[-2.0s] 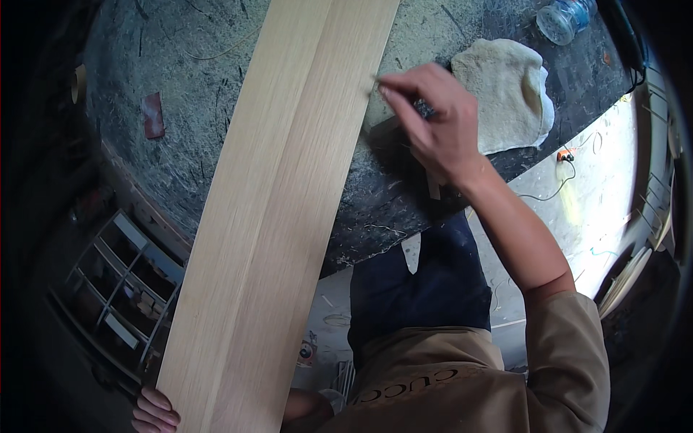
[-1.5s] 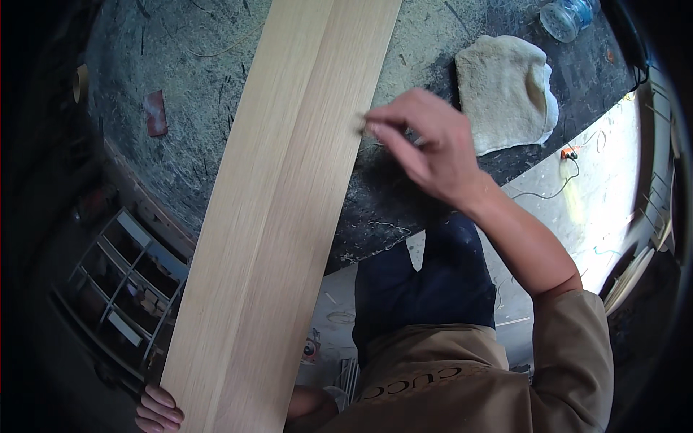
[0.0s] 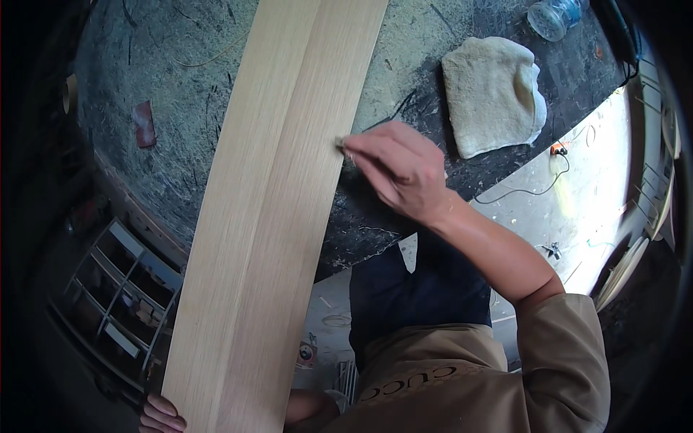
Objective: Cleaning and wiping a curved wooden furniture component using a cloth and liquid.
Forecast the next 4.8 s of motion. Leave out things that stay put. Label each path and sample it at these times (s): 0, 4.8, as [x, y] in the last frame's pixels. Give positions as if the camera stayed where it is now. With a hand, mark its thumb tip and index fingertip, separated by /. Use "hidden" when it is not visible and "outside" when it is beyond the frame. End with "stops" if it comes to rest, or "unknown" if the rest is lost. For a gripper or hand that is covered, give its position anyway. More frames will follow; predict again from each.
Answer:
small piece of sandpaper: [341, 144] outside
right hand: [353, 153]/[348, 140] outside

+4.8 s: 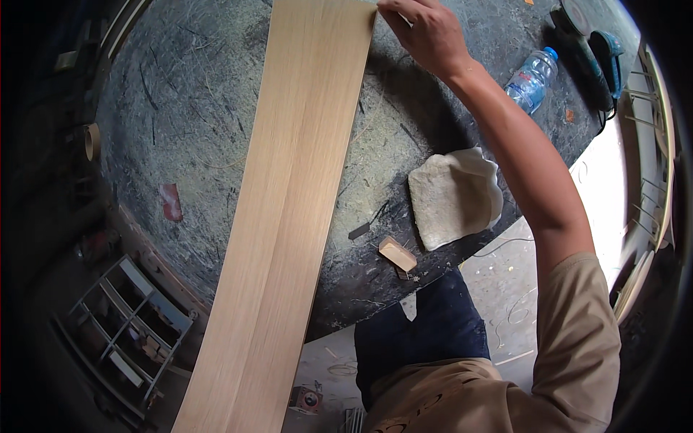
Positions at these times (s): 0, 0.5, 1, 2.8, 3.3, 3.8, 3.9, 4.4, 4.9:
small piece of sandpaper: [376, 6] [353, 107] [347, 141] [340, 186] [354, 137] [352, 135] [339, 183] [323, 232] [316, 283]
right hand: [387, 22]/[385, 15] [366, 107]/[364, 101] [361, 139]/[357, 132] [351, 190]/[350, 184] [362, 148]/[362, 142] [361, 141]/[361, 133] [350, 192]/[348, 183] [336, 241]/[330, 232] [328, 290]/[324, 283]

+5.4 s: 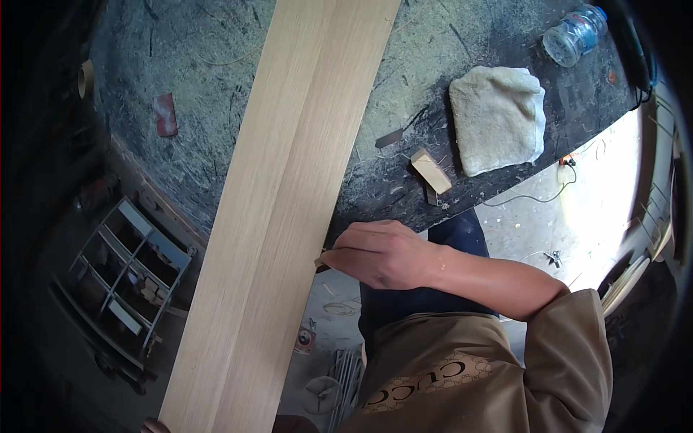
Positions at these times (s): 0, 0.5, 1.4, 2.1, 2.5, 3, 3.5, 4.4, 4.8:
curved wooden furniture panel: [287, 173] [279, 172] [288, 174] [284, 204] [279, 214] [270, 255] [286, 219] [294, 205] [279, 194]
small piece of sandpaper: [319, 262] [372, 69] [373, 72] [322, 230] [328, 205] [377, 243] hidden hidden hidden
left hand: [147, 429]/[141, 423] [138, 427]/[135, 424] outside outside outside [185, 409]/[190, 404] [215, 352]/[207, 335] [235, 299]/[228, 282] [224, 264]/[217, 238]
right hand: [336, 262]/[328, 257] [376, 80]/[379, 70] [387, 83]/[389, 75] [339, 232]/[333, 223] [345, 216]/[341, 209] [390, 242]/[392, 235] [403, 151]/[403, 138] [508, 199]/[511, 194] [511, 225]/[512, 224]

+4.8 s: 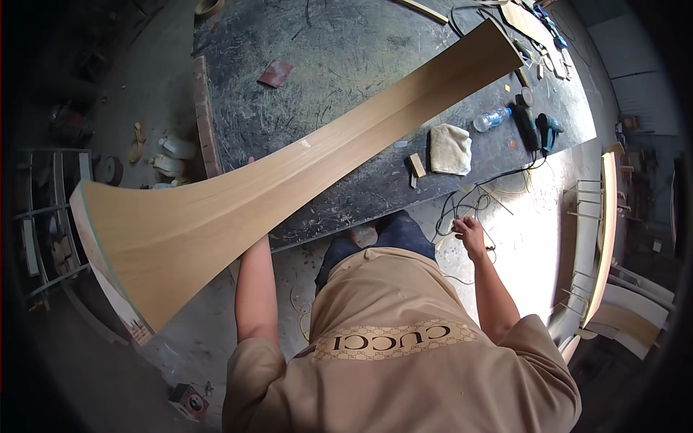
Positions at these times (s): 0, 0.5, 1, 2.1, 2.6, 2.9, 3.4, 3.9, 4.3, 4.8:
curved wooden furniture panel: [330, 154] [349, 143] [342, 144] [305, 168] [285, 189] [318, 167] [294, 179] [319, 164] [338, 152] [342, 150]
off-white folded cloth: [449, 149] [449, 149] [447, 152] [219, 222] [319, 146] [527, 28] [215, 233] [427, 106] [415, 97] [401, 86]
left hand: [241, 189]/[247, 169] [127, 281]/[131, 255] [120, 314]/[122, 301] [119, 281]/[125, 244] [140, 319]/[141, 284] [146, 307]/[149, 272] [163, 301]/[127, 300] [130, 304]/[136, 297] [129, 306]/[132, 283] [117, 311]/[117, 290]
right hand: [458, 220]/[458, 222] [474, 185]/[473, 187] [445, 155]/[460, 145] [222, 250]/[210, 210] [317, 162]/[307, 141] [514, 32]/[517, 17] [234, 257]/[208, 230] [425, 122]/[413, 104] [610, 50]/[615, 23] [399, 101]/[397, 77]

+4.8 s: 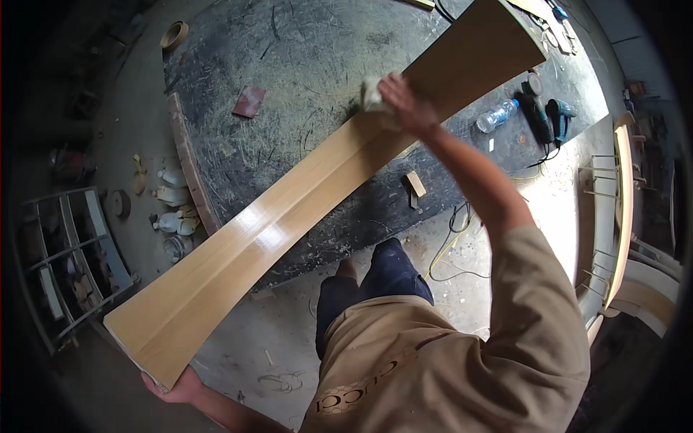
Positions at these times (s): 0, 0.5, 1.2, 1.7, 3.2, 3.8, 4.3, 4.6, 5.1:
curved wooden furniture panel: [330, 175] [312, 186] [328, 181] [344, 164] stops
off-white folded cloth: [381, 100] [340, 280] [420, 242] [437, 257] [533, 181] [542, 176] [533, 173] stops
clear plastic bottle with blue cap: [497, 116] [497, 116] [497, 116] [497, 116] [524, 114] [526, 135] [555, 186] [561, 189] [569, 193]
left hand: [141, 371]/[138, 350] [135, 352]/[131, 325] [133, 347]/[127, 319] [297, 328]/[269, 273] [508, 131]/[494, 124] [512, 159]/[496, 131] [529, 214]/[513, 184] [531, 219]/[518, 189] [534, 226]/[522, 196]
right hand: [385, 112]/[378, 85] [340, 267]/[325, 260] [448, 247]/[434, 226] [471, 261]/[448, 233] [543, 174]/[531, 164] [556, 166]/[539, 159] [544, 156]/[527, 153] stops

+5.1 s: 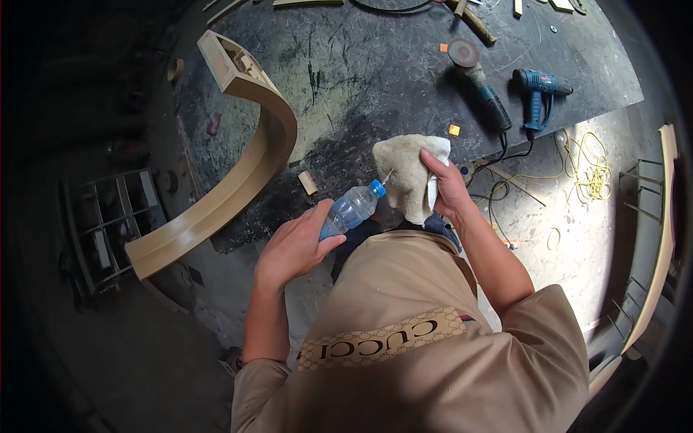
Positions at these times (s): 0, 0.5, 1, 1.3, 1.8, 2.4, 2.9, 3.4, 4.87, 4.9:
curved wooden furniture panel: [257, 166] [257, 166] [257, 166] [257, 166] [257, 166] [257, 166] [236, 202] [243, 196] [239, 211] [239, 212]
off-white folded cloth: [409, 174] [413, 173] [496, 193] [517, 210] [478, 170] [278, 191] [243, 190] [220, 217] [196, 225] [192, 229]
clear plastic bottle with blue cap: [350, 210] [352, 198] [403, 113] [420, 99] [398, 104] [398, 104] hidden hidden hidden hidden
left hand: [342, 240]/[331, 204] [348, 229]/[336, 193] [425, 126]/[411, 99] [441, 111]/[422, 88] [420, 145]/[399, 113] [169, 306]/[169, 301] [130, 255]/[136, 244] [138, 255]/[142, 250] [147, 254]/[148, 249] [147, 252]/[148, 247]
right hand: [424, 149]/[409, 146] [427, 149]/[412, 146] [521, 178]/[503, 168] [543, 195]/[526, 188] [503, 152]/[485, 146] [273, 181]/[273, 176] [243, 191]/[243, 177] [222, 237]/[203, 218] [206, 236]/[188, 226] [195, 243]/[178, 234]

